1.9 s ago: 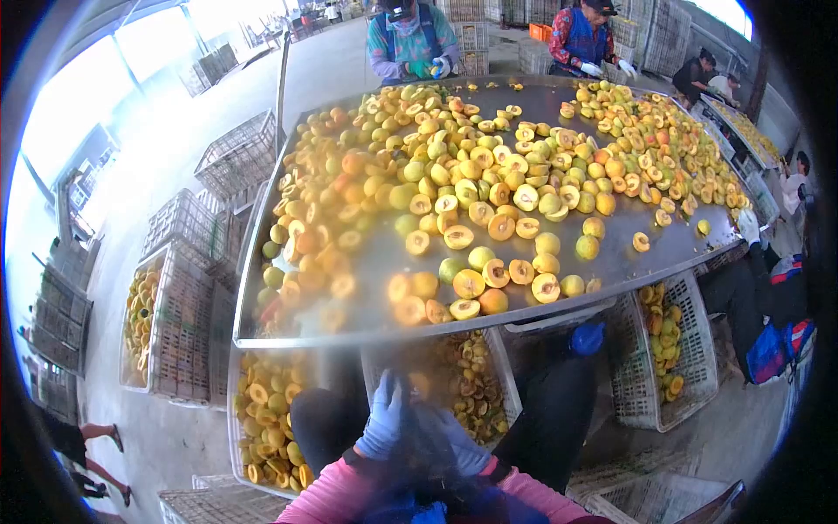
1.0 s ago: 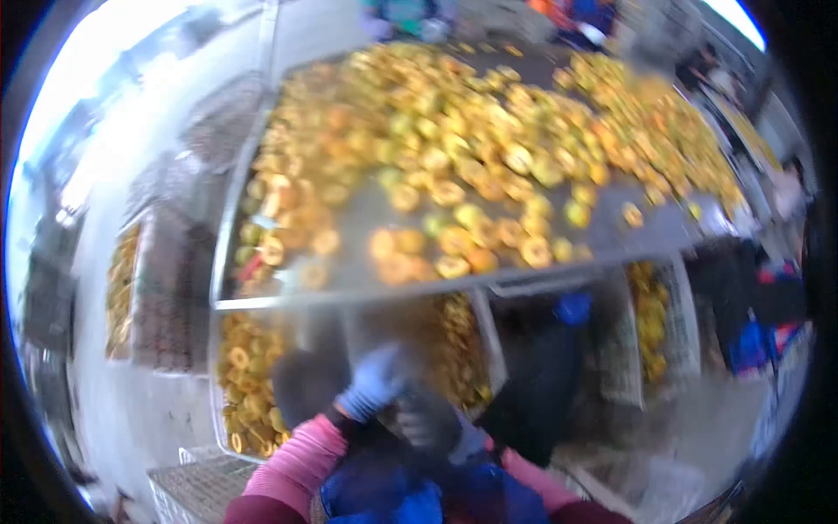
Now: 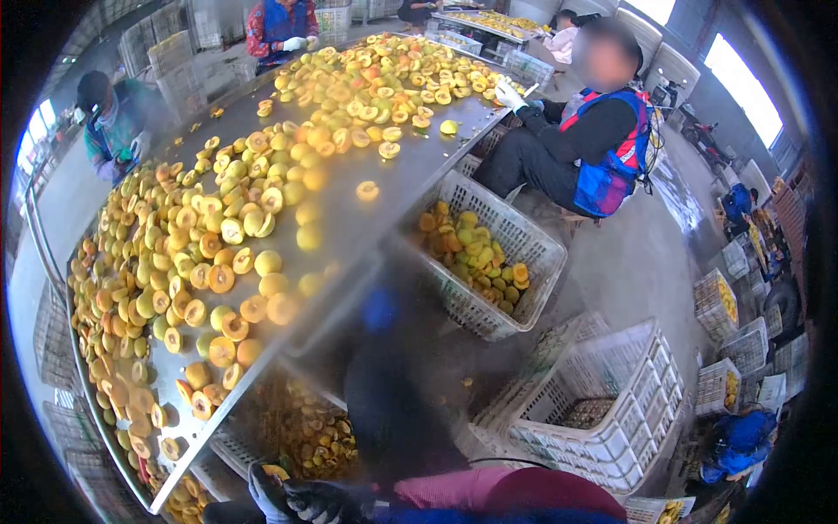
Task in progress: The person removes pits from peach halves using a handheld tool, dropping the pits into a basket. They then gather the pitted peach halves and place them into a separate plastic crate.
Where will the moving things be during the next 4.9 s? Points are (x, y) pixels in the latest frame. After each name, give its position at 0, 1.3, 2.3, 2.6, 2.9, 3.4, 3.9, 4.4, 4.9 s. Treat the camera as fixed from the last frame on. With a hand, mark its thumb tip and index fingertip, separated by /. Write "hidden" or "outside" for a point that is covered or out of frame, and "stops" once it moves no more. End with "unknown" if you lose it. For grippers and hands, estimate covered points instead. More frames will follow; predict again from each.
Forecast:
metal pitting tool: (293, 487) (276, 476) (267, 478) (279, 478) (271, 484) (269, 482) (276, 481) (234, 449) (257, 474)
peach half: (170, 448) (172, 442) (252, 460) (257, 466) (259, 470) (270, 486) hidden hidden hidden
peach half: (203, 403) (203, 403) (203, 403) (203, 403) (203, 403) (203, 403) (203, 403) (210, 426) (234, 463)
left hand: (254, 470)/(277, 477) (175, 447)/(158, 439) (252, 468)/(231, 451) (257, 471)/(246, 456) (246, 467)/(249, 457) (261, 484)/(259, 479) (189, 432)/(176, 427) (218, 431)/(197, 418) (220, 468)/(223, 459)
right hand: (289, 484)/(298, 499) (282, 472)/(284, 493) (267, 485)/(264, 478) (277, 490)/(272, 478) (278, 493)/(281, 507) (274, 478)/(277, 502) (282, 470)/(285, 495) (238, 442)/(237, 465) (254, 485)/(256, 469)

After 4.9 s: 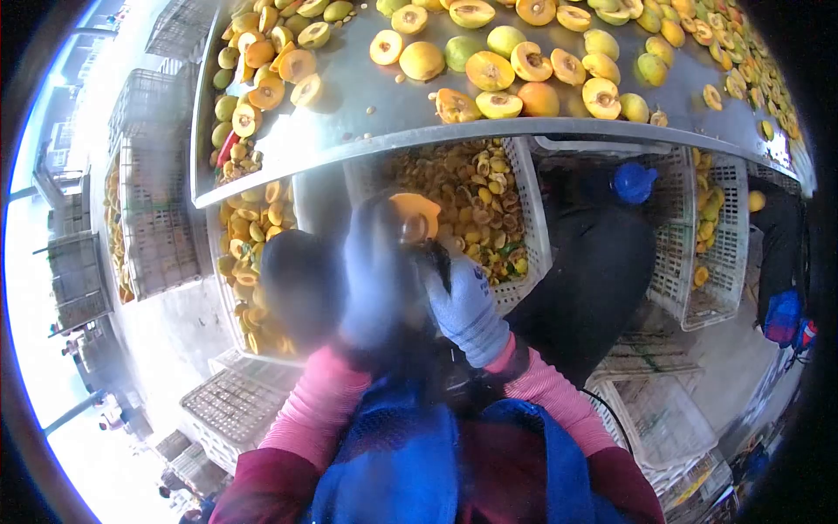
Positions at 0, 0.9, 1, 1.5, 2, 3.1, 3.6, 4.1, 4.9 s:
metal pitting tool: (432, 252) (450, 274) (449, 277) (453, 282) hidden (470, 301) (444, 305) (431, 292) (448, 298)
peach half: (414, 217) (437, 241) (435, 244) (454, 254) hidden (458, 275) (447, 274) (435, 268) (232, 256)
left hand: (386, 212)/(395, 199) (410, 237)/(414, 220) (411, 238)/(414, 223) (449, 240)/(458, 232) (451, 265)/(461, 236) (472, 265)/(479, 257) (428, 252)/(448, 266) (424, 255)/(429, 237) (209, 248)/(211, 233)
right hand: (417, 266)/(432, 241) (438, 285)/(440, 257) (433, 289)/(434, 264) (461, 287)/(439, 309) (437, 304)/(419, 283) (480, 299)/(464, 343) (455, 295)/(443, 337) (442, 286)/(431, 336) (464, 293)/(446, 326)

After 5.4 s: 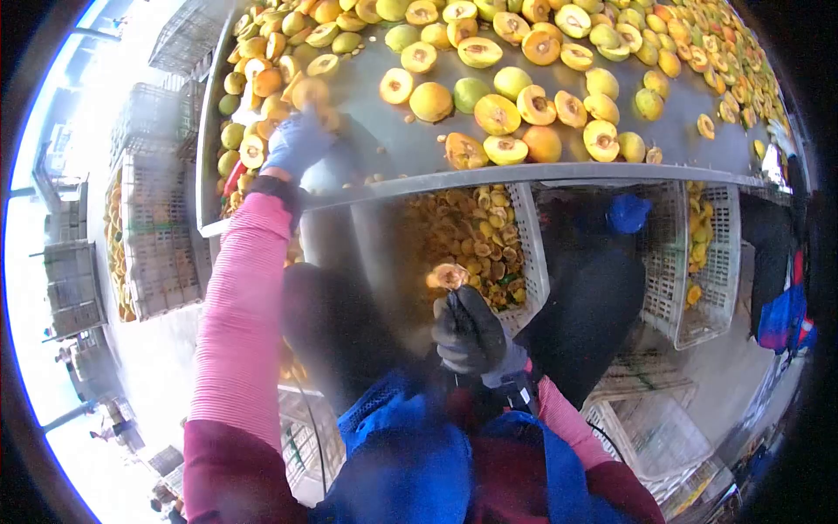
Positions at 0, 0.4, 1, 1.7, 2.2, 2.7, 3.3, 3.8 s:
metal pitting tool: (452, 295) (455, 270) (446, 296) (432, 334) (427, 316) (449, 270) (484, 279) hidden
peach half: (323, 121) (388, 189) (419, 290) (440, 306) (242, 256) hidden hidden hidden
peach half: (310, 93) (310, 93) (310, 93) (310, 93) (310, 93) (354, 103) (471, 245) (492, 274)
left hand: (333, 129)/(315, 104) (392, 210)/(380, 167) (407, 277)/(405, 262) (417, 294)/(420, 290) (252, 250)/(235, 242) (368, 110)/(350, 90) (460, 240)/(462, 220) (479, 283)/(484, 246)
right hand: (466, 288)/(445, 318) (479, 268)/(451, 319) (440, 319)/(441, 296) (439, 340)/(417, 369) (443, 316)/(430, 354) (459, 304)/(445, 288) (466, 299)/(483, 269) (479, 331)/(471, 311)

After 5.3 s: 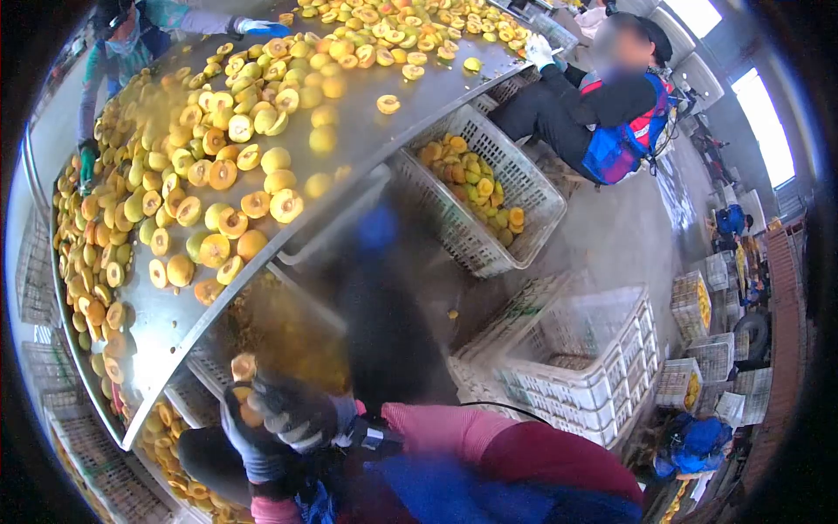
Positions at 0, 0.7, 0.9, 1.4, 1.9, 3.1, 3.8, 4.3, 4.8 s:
metal pitting tool: (251, 380) (259, 381) (260, 376) (211, 335) (216, 350) hidden (270, 393) (240, 405) hidden
peach half: (117, 316) (102, 318) (117, 325) (174, 350) (172, 370) (229, 371) (261, 371) hidden hidden
left hand: (229, 395)/(242, 383) (112, 320)/(101, 317) (129, 305)/(123, 299) (200, 365)/(180, 328) (177, 364)/(182, 352) (216, 373)/(221, 362) (252, 366)/(267, 371) (142, 448)/(143, 443) (98, 234)/(89, 225)
right hand: (266, 380)/(266, 399) (266, 375)/(261, 401) (269, 369)/(262, 394) (219, 329)/(213, 358) (223, 367)/(219, 354) (268, 404)/(264, 388) (281, 386)/(276, 408) (252, 395)/(249, 424) (230, 381)/(231, 394)

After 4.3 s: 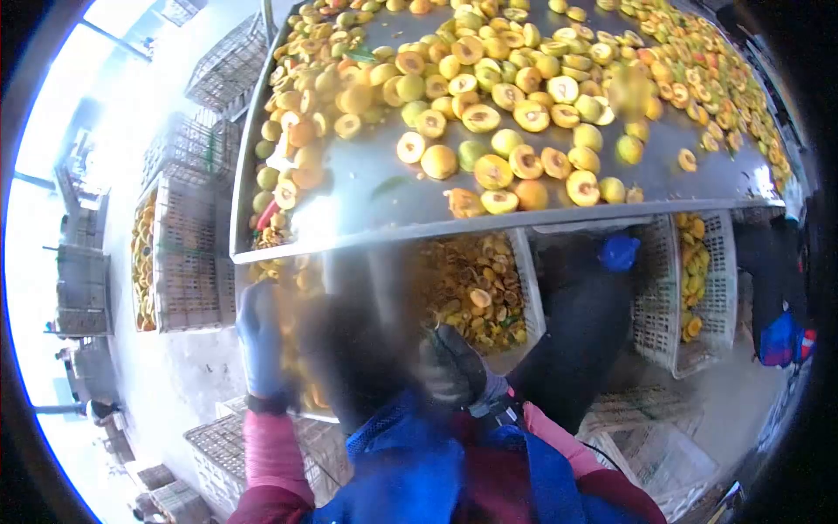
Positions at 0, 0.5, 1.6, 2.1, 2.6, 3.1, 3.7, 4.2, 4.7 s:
metal pitting tool: (432, 330) hidden (479, 276) (473, 328) (437, 337) (448, 346) (439, 377) (452, 331) (465, 291)
peach half: hidden hidden (458, 281) (458, 320) (433, 325) (446, 334) (435, 342) hidden hidden
whole peach: hidden hidden (351, 217) (351, 217) (351, 217) (351, 217) (351, 217) (351, 217) (388, 234)
left hand: (279, 296)/(281, 290) (355, 72)/(346, 58) (445, 315)/(467, 289) (434, 360)/(430, 318) (421, 315)/(428, 304) (433, 314)/(452, 311) (431, 324)/(435, 302) (286, 314)/(271, 300) (402, 256)/(384, 210)
right hand: (449, 329)/(429, 354) (430, 298)/(418, 307) (484, 285)/(462, 282) (481, 325)/(466, 314) (444, 360)/(451, 343) (442, 384)/(433, 367) (456, 364)/(432, 389) (464, 330)/(446, 354) (469, 303)/(451, 314)

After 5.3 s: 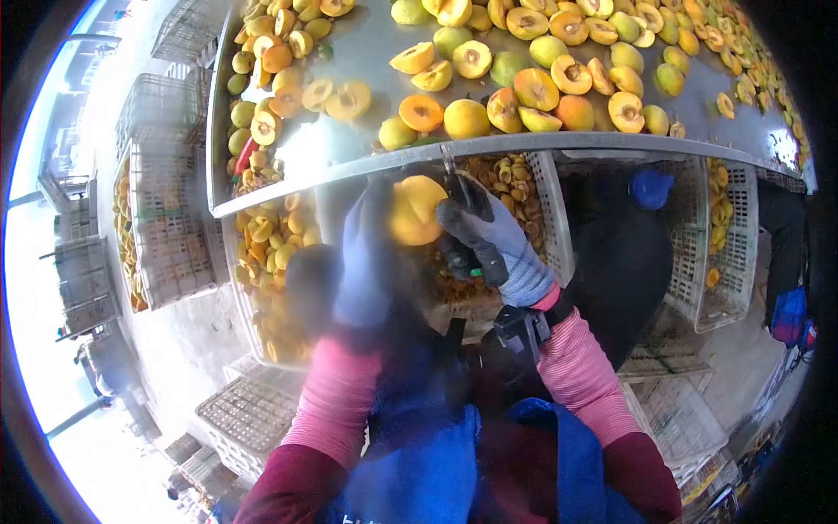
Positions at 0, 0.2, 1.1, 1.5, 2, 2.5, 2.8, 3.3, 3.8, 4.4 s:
metal pitting tool: (449, 168) (454, 144) (447, 114) (439, 122) (491, 157) (485, 148) (406, 215) (433, 254) (454, 288) (459, 304)
whole peach: (416, 210) (408, 182) (403, 154) (405, 149) (224, 168) (227, 178) stops
peach half: (287, 103) (287, 103) (287, 103) (287, 103) (287, 103) (269, 106) (395, 194) (421, 227) (446, 259) (452, 273)
left hand: (426, 211)/(399, 183) (388, 167)/(397, 155) (390, 165)/(374, 133) (373, 149)/(398, 137) (231, 170)/(214, 161) (279, 111)/(260, 107) (379, 198)/(376, 166) (394, 213)/(405, 190) (426, 250)/(437, 230) (435, 263)/(438, 245)
right hand: (440, 202)/(429, 181) (423, 193)/(427, 154) (416, 170)/(417, 145) (416, 176)/(425, 141) (482, 193)/(478, 181) (480, 181)/(471, 174) (417, 235)/(430, 227) (430, 277)/(441, 257) (447, 307)/(447, 283) (453, 324)/(460, 291)

